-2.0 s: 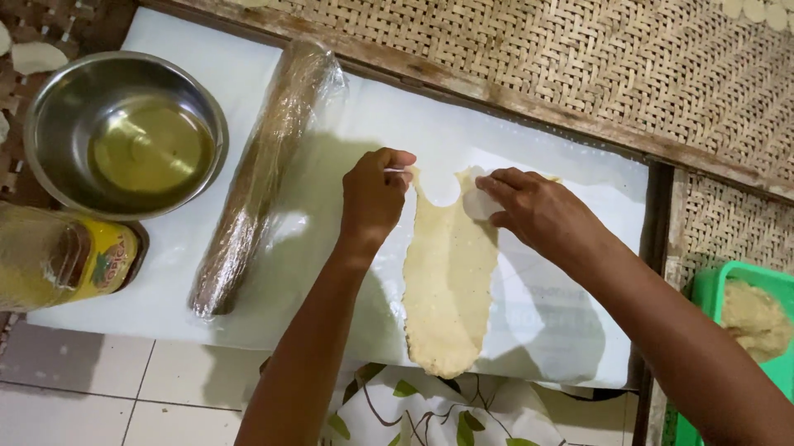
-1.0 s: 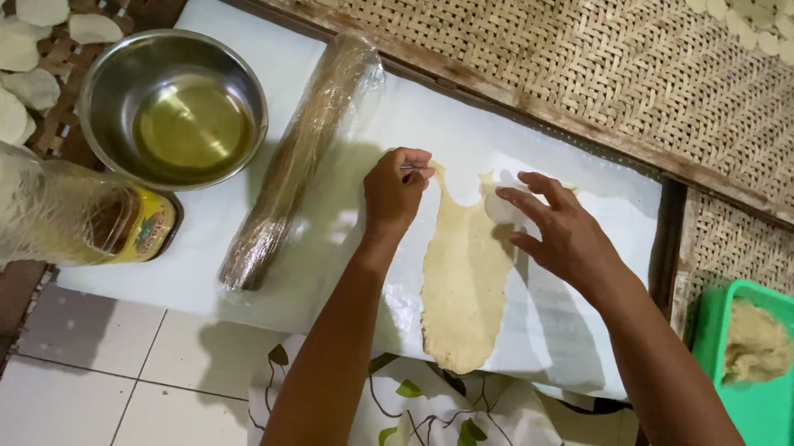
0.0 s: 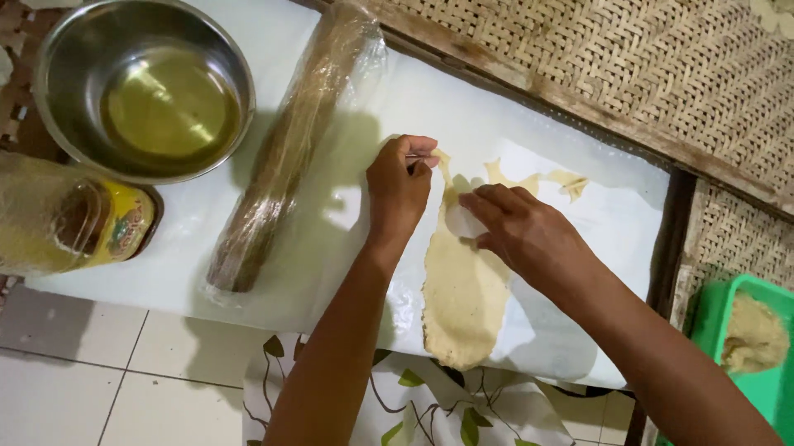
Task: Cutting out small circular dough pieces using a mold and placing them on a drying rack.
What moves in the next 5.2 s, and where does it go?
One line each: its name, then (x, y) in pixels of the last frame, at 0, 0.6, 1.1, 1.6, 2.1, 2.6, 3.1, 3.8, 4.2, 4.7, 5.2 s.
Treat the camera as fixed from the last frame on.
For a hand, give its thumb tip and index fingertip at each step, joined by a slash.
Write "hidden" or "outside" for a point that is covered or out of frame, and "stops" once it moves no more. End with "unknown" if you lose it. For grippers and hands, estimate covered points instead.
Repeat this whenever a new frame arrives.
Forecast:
small translucent round plastic mold: (465, 218) (465, 219) (559, 190) (519, 245) (511, 239) (510, 240) (537, 230) (470, 223) (466, 222) (476, 230) (606, 246)
left hand: (424, 165)/(431, 149) (422, 169)/(432, 149) (428, 165)/(438, 148) (433, 169)/(439, 153) (429, 171)/(440, 155) (432, 173)/(442, 153) (432, 172)/(441, 154) (430, 170)/(438, 151) (427, 170)/(437, 152) (429, 172)/(442, 149) (455, 191)/(476, 183)
right hand: (477, 248)/(465, 197) (470, 248)/(465, 197) (564, 220)/(569, 159) (528, 272)/(523, 225) (515, 269)/(521, 216) (518, 268)/(513, 219) (530, 258)/(537, 200) (482, 251)/(467, 202) (467, 252)/(473, 200) (483, 255)/(472, 200) (605, 250)/(626, 210)

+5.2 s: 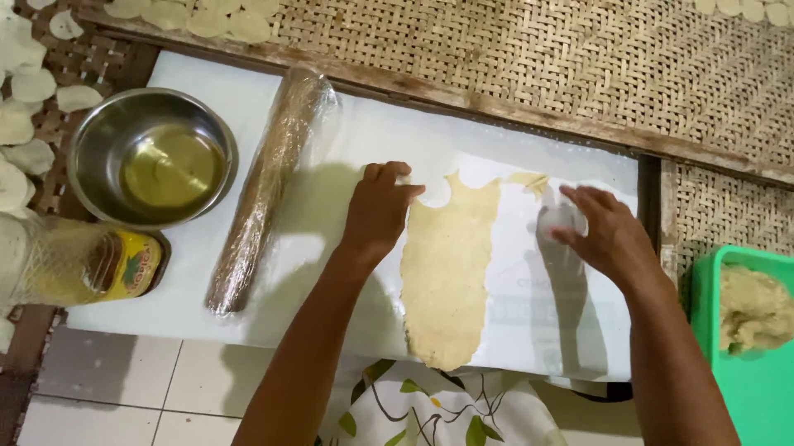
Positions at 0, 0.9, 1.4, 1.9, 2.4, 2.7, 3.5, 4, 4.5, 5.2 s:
small translucent round plastic mold: (558, 223) (571, 237) stops
left hand: (406, 198)/(422, 188) (395, 201)/(400, 196) (379, 209)/(388, 195) (380, 228)/(393, 215) (384, 215)/(391, 211) (376, 215)/(387, 207) (380, 211)/(391, 208) (373, 206)/(387, 199) (354, 198)/(374, 183) (382, 200)/(389, 188)
right hand: (558, 226)/(566, 186) (481, 160)/(470, 157) (505, 189)/(492, 173) (529, 219)/(529, 217) (534, 217)/(539, 217) (518, 195)/(506, 190) (509, 186)/(496, 179) (505, 191)/(492, 185) (475, 201)/(487, 183) (492, 183)/(483, 180)

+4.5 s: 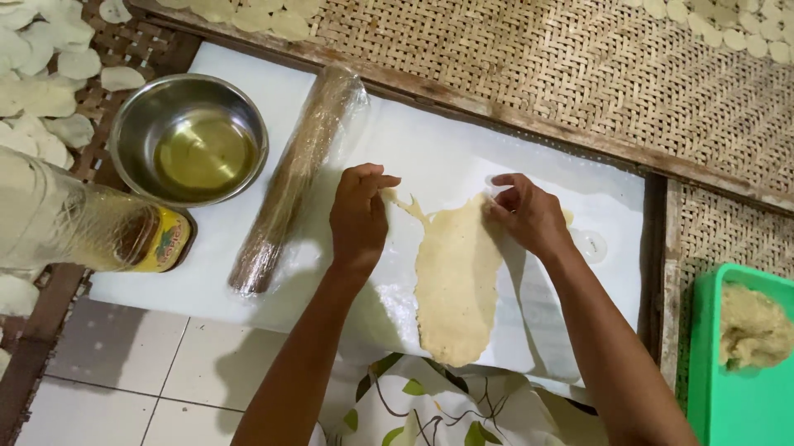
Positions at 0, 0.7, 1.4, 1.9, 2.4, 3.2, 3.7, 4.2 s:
small round dough piece: (483, 207) (490, 199) (422, 173) (415, 134) (331, 33) (337, 21) outside outside
left hand: (374, 195)/(395, 181) (401, 198)/(408, 186) (410, 176)/(405, 150) (399, 138)/(397, 110) (393, 157)/(384, 125) (395, 159)/(386, 124) (378, 161)/(380, 132) (414, 215)/(439, 193)
right hand: (489, 206)/(501, 190) (506, 190)/(497, 187) (444, 209)/(425, 194) (430, 120)/(419, 117) (341, 20)/(335, 19) (354, 6)/(345, 6) outside (490, 199)/(475, 184)

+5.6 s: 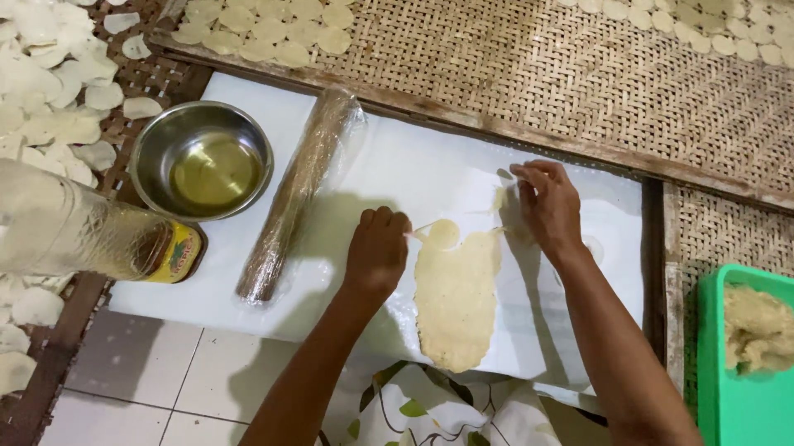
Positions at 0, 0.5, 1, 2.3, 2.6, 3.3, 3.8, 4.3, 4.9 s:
small round dough piece: (443, 234) (439, 237) (444, 238) (412, 191) (394, 142) (322, 68) (315, 64) (311, 56) (311, 56)
left hand: (402, 238)/(407, 230) (417, 250)/(414, 247) (413, 249)/(414, 243) (400, 192)/(395, 164) (392, 195)/(380, 174) (391, 209)/(392, 184) (392, 212)/(394, 186) (397, 221)/(402, 200) (440, 238)/(452, 226)
right hand: (524, 182)/(514, 168) (451, 238)/(451, 221) (453, 234)/(445, 227) (431, 183)/(421, 170) (416, 130)/(411, 127) (346, 66)/(339, 61) (341, 61)/(338, 53) (440, 94)/(447, 102) (525, 244)/(520, 236)

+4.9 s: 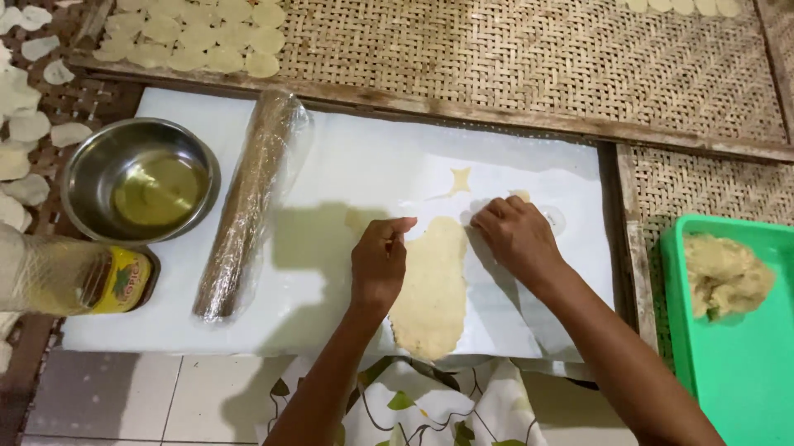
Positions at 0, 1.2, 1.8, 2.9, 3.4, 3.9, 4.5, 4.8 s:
small round dough piece: (447, 232) (445, 234) (430, 221) (383, 105) (329, 24) (334, 3) (338, 13) hidden
left hand: (399, 234)/(410, 221) (388, 234)/(401, 219) (402, 217)/(409, 211) (367, 173)/(360, 157) (380, 200)/(381, 181) (387, 206)/(394, 200) (379, 201)/(382, 191) (363, 173)/(369, 170)
right hand: (483, 230)/(478, 223) (445, 233)/(450, 218) (443, 225)/(434, 215) (391, 92)/(387, 93) (337, 13)/(332, 13) outside outside (412, 42)/(417, 53)

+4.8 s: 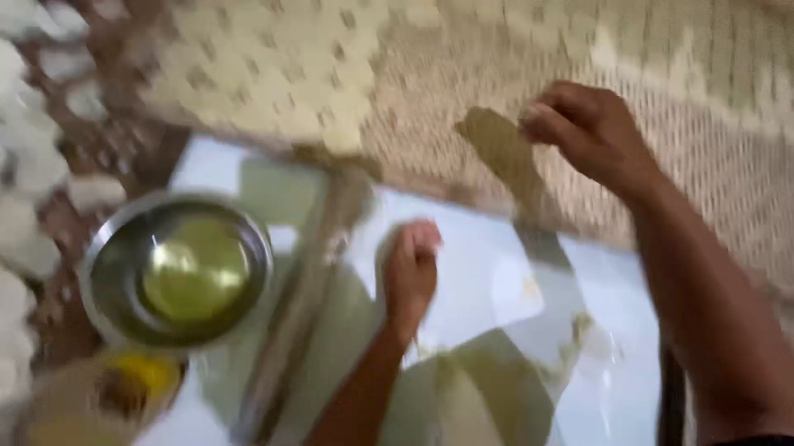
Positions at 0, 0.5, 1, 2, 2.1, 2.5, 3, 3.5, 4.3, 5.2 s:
small translucent round plastic mold: (604, 346) (604, 346) (624, 332) (482, 380) (476, 378) (460, 376) (463, 369) (470, 364) (516, 391) (507, 389)
left hand: (422, 238)/(430, 236) (428, 327)/(450, 310) (453, 330)/(450, 327) (458, 330)/(457, 330) (456, 330)/(455, 328) (453, 329)/(451, 328) (455, 329)/(452, 328) (458, 327)/(457, 322) (457, 328)/(453, 326) (459, 334)/(457, 329)
right hand: (532, 114)/(531, 124) (615, 363)/(609, 321) (621, 352)/(622, 308) (493, 423)/(471, 365) (488, 419)/(467, 366) (481, 409)/(456, 363) (474, 409)/(462, 346) (470, 409)/(477, 345) (534, 429)/(512, 378) (522, 432)/(504, 369)

